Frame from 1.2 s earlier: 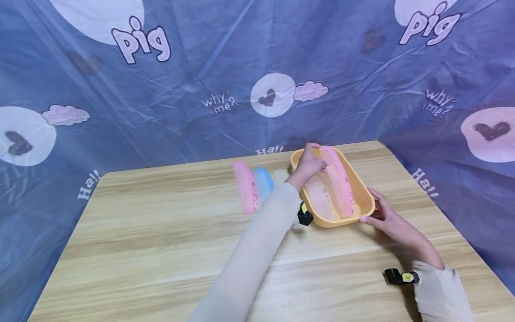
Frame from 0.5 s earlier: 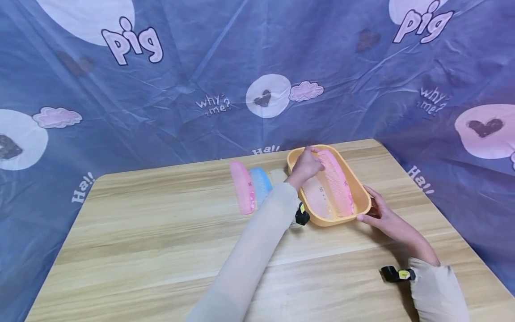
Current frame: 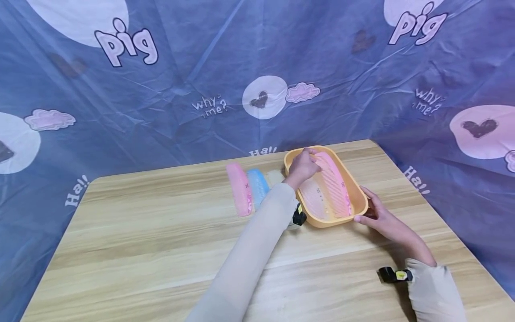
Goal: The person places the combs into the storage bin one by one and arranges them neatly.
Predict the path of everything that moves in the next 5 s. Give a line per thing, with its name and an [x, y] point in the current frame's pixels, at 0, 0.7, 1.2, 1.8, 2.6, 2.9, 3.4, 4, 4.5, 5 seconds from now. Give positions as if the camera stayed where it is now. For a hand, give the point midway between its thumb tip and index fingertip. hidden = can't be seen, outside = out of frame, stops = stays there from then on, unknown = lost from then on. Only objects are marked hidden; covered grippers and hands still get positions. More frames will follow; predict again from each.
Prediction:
pink comb: [240, 189] [240, 189] [240, 189] [240, 189] [240, 189] [240, 189] [240, 189] [228, 189] stops
left hand: [326, 160] [322, 160] [317, 156] [290, 152] [253, 157] [244, 159] [234, 163] [231, 167] stops

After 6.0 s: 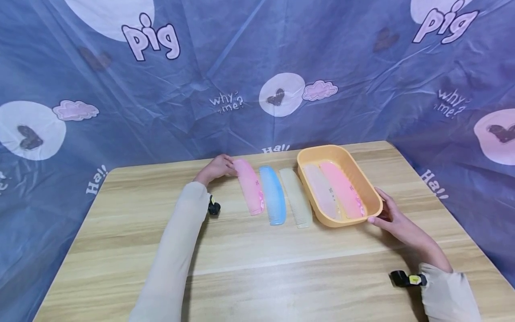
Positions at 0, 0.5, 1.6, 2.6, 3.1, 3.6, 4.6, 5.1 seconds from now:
pink comb: [250, 186] [252, 188] [246, 182] [261, 177] [278, 175] [298, 173] [318, 177] [321, 181]
left hand: [240, 168] [241, 169] [235, 160] [249, 153] [266, 149] [285, 147] [305, 151] [310, 155]

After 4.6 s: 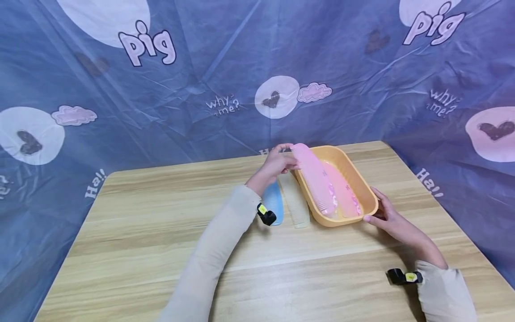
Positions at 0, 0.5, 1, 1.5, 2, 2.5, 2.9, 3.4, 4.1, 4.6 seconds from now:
pink comb: [315, 178] [318, 181] [318, 183] [317, 185] [318, 185] [317, 190] stops
left hand: [301, 152] [306, 156] [308, 158] [309, 160] [310, 161] [307, 161] [306, 160] [301, 159] [284, 160] [270, 162]

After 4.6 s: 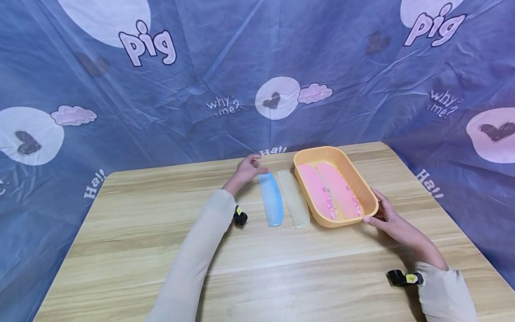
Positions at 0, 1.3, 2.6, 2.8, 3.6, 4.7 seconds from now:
left hand: [270, 163] [267, 172] [266, 174] [265, 173] [264, 170] [269, 161]

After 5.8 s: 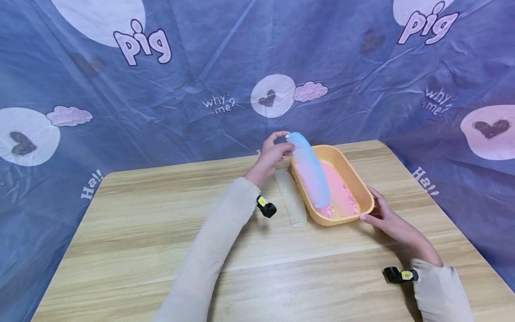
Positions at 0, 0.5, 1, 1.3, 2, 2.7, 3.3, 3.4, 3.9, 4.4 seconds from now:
blue comb: [310, 169] [325, 172] [331, 175] [333, 176] [334, 179] [339, 182] [336, 187] stops
left hand: [299, 139] [314, 144] [321, 147] [322, 150] [323, 155] [327, 159] [323, 154] [323, 153] [318, 152] [312, 153]

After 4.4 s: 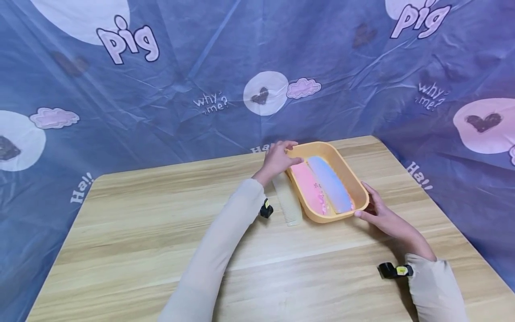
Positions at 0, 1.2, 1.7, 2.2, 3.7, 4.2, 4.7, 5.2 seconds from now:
translucent cream comb: [286, 197] [286, 197] [285, 194] [286, 195] [284, 190] [276, 185] [271, 182] [277, 175]
left hand: [306, 150] [283, 162] [281, 170] [281, 174] [279, 169] [270, 162] [265, 157] [268, 148]

